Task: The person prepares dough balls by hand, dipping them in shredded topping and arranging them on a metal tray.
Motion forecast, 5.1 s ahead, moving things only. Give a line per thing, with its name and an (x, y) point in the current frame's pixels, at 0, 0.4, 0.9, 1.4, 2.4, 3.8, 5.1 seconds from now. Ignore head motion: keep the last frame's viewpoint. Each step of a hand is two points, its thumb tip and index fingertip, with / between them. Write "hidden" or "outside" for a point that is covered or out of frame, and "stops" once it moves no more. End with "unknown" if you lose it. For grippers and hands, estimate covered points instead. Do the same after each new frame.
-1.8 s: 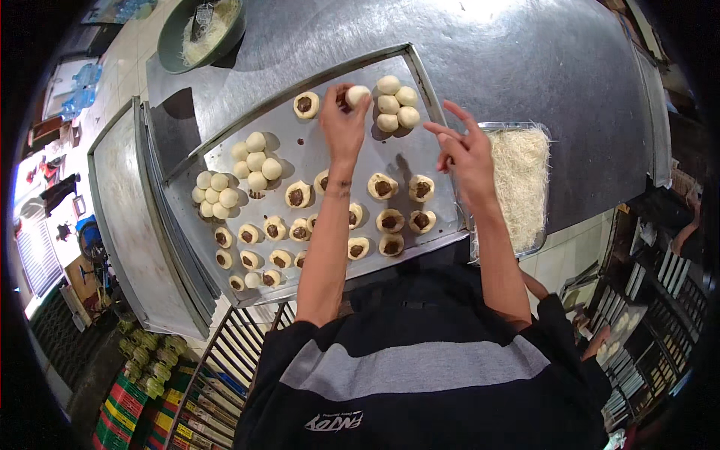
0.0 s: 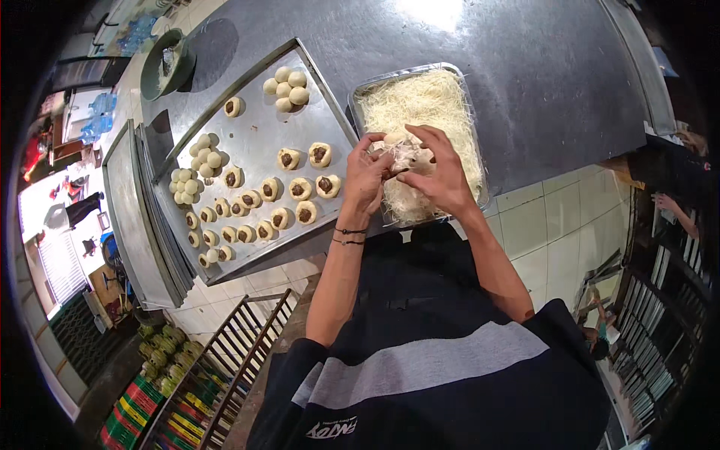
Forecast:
filled dough ball: (399, 155) (390, 153) (394, 164) (386, 166) (346, 137) (276, 102) (276, 102)
filled dough ball: (233, 107) (233, 107) (233, 107) (233, 107) (233, 107) (339, 128) (391, 162)
left hand: (394, 154)/(386, 138) (395, 138)/(389, 132) (395, 165)/(363, 117) (385, 156)/(375, 106) (378, 139)/(377, 119) (317, 134)/(334, 123) (392, 158)/(369, 121)
right hand: (406, 167)/(412, 122) (405, 157)/(407, 145) (399, 149)/(405, 152) (399, 170)/(403, 158) (411, 150)/(404, 114) (459, 148)/(459, 138) (398, 168)/(400, 161)

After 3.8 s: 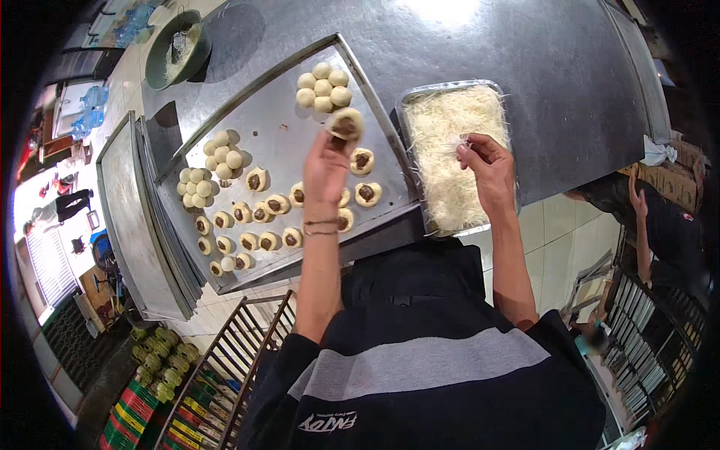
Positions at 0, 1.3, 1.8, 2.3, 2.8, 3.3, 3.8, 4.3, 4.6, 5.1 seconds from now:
filled dough ball: (345, 125) (410, 164) (395, 179) (354, 174) (336, 156) (284, 146) (222, 141) stops
filled dough ball: (257, 180) (257, 180) (257, 180) (257, 180) (257, 180) (257, 180) (299, 163) (428, 157) (419, 156) (412, 159)
left hand: (317, 130)/(334, 119) (395, 157)/(372, 119) (386, 154)/(352, 119) (351, 157)/(343, 130) (375, 159)/(364, 135) (303, 186)/(303, 185) (298, 158)/(303, 159) (406, 142)/(413, 139) (409, 155)/(402, 142) (403, 149)/(404, 137)
right hand: (460, 149)/(461, 139) (401, 167)/(403, 160) (397, 174)/(393, 161) (383, 167)/(387, 164) (383, 153)/(383, 138) (291, 137)/(299, 128) (489, 158)/(485, 138) (440, 156)/(440, 145) (430, 164)/(427, 142) (411, 157)/(414, 150)

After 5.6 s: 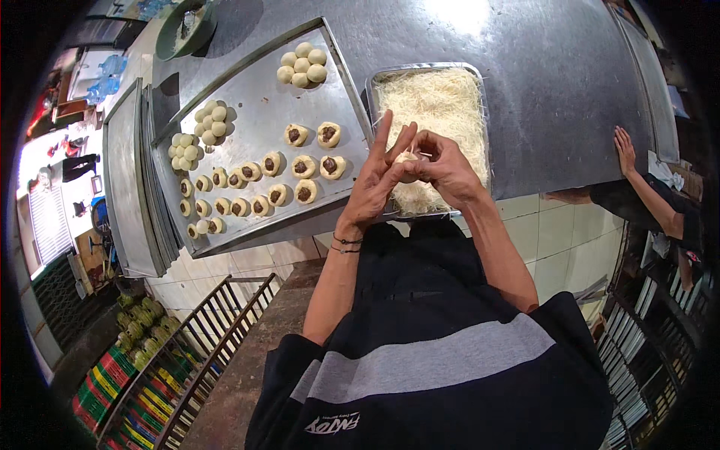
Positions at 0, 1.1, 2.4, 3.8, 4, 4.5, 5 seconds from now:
filled dough ball: (406, 164) (359, 162) (337, 124) stops
filled dough ball: (328, 134) (328, 134) (407, 138) (388, 167) (381, 173) (371, 179) (385, 146)
filled dough ball: (295, 135) (295, 135) (295, 135) (295, 135) (295, 135) (295, 135) (331, 139)
left hand: (403, 158)/(385, 113) (370, 156)/(385, 153) (379, 125)/(401, 129) (390, 155)/(394, 129) (376, 151)/(373, 114) (373, 157)/(392, 165) (397, 158)/(393, 116)
right hand: (404, 162)/(412, 159) (391, 161)/(389, 157) (434, 143)/(432, 134) (389, 170)/(391, 162) (386, 176)/(390, 166) (382, 180)/(380, 173) (402, 149)/(409, 136)

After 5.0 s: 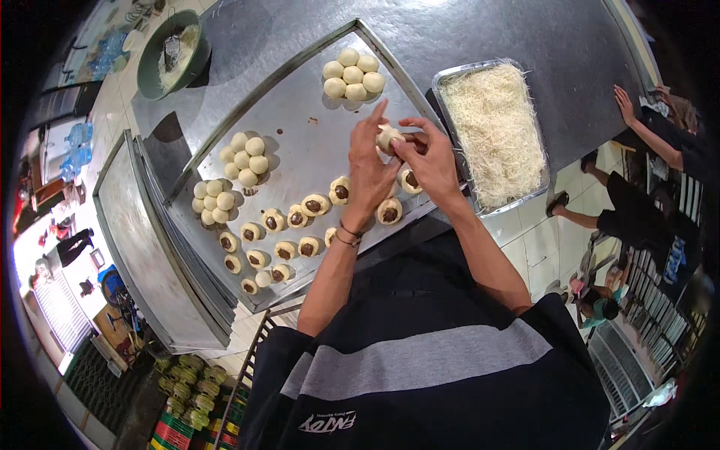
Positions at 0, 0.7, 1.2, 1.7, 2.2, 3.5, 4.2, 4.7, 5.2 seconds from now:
filled dough ball: (389, 141) (329, 138) (329, 138) (329, 138) (329, 138) (329, 138) (359, 141) stops
filled dough ball: (351, 149) (375, 145) (444, 128) (446, 134) (444, 145) (394, 151) (392, 132) (375, 137) (375, 137)
filled dough ball: hidden hidden hidden hidden hidden (403, 188) (403, 188) (383, 192) (411, 142)
left hand: (395, 148)/(380, 108) (360, 139)/(363, 144) (406, 124)/(409, 121) (418, 138)/(416, 124) (409, 132)/(390, 101) (395, 154)/(400, 149) (369, 151)/(356, 132) (345, 164)/(344, 150) (387, 128)/(411, 130)
right hand: (397, 138)/(400, 124) (449, 123)/(439, 113) (441, 148)/(431, 114) (421, 138)/(422, 126) (412, 145)/(415, 136) (406, 160)/(405, 152) (390, 129)/(394, 132) (388, 188)/(383, 187) (459, 143)/(458, 128)

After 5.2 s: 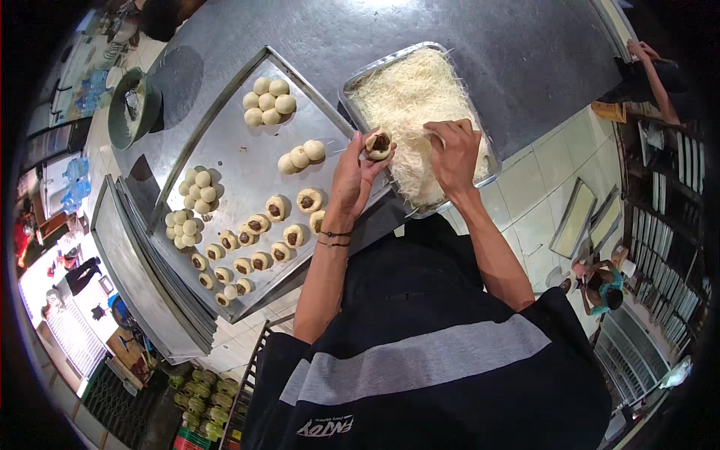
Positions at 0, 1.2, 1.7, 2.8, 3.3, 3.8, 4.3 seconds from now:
filled dough ball: (378, 144) (362, 145) (373, 153) (323, 168) (330, 130) (325, 125) (325, 125)
filled dough ball: (308, 200) (308, 200) (308, 200) (308, 200) (308, 200) (341, 187) (381, 148)
left hand: (356, 133)/(382, 131) (360, 137)/(362, 126) (366, 142)/(376, 127) (354, 165)/(355, 153) (351, 170)/(344, 164) (339, 171)/(342, 174) (380, 142)/(376, 135)
right hand: (432, 137)/(429, 123) (375, 155)/(374, 141) (377, 160)/(376, 142) (371, 158)/(366, 147) (355, 123)/(354, 114) (430, 120)/(421, 111) (403, 148)/(396, 128)

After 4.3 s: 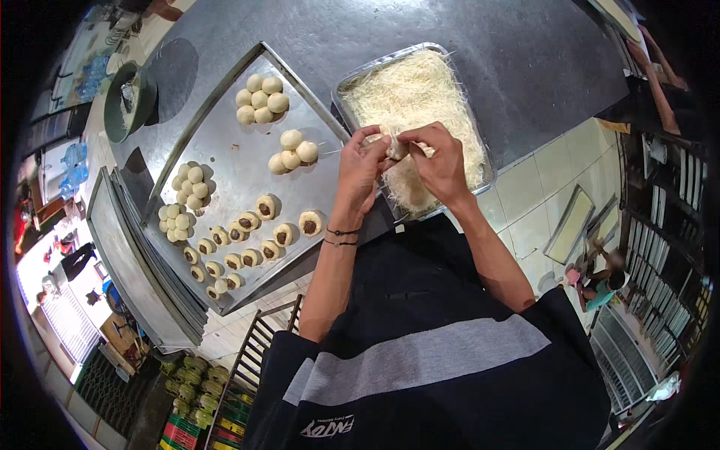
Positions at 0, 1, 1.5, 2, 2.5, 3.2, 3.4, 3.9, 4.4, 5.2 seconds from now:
filled dough ball: (386, 144) (364, 153) (339, 159) (323, 167) (325, 153) (315, 131) (275, 151) stops
filled dough ball: (311, 224) (311, 224) (311, 224) (311, 224) (311, 224) (347, 213) (355, 204) (364, 143) (376, 143) (374, 157)
left hand: (384, 138)/(380, 130) (364, 145)/(354, 108) (353, 147)/(357, 126) (348, 146)/(372, 137) (335, 148)/(340, 126) (332, 127)/(319, 104) (331, 142)/(334, 131) (332, 131)/(354, 119) (381, 141)/(350, 114) (374, 146)/(332, 104)
right hand: (407, 145)/(402, 125) (382, 152)/(384, 141) (365, 150)/(361, 135) (363, 153)/(358, 141) (363, 158)/(356, 140) (351, 204)/(354, 202) (366, 191)/(364, 196) (420, 125)/(416, 114) (388, 152)/(384, 121) (379, 159)/(378, 144)

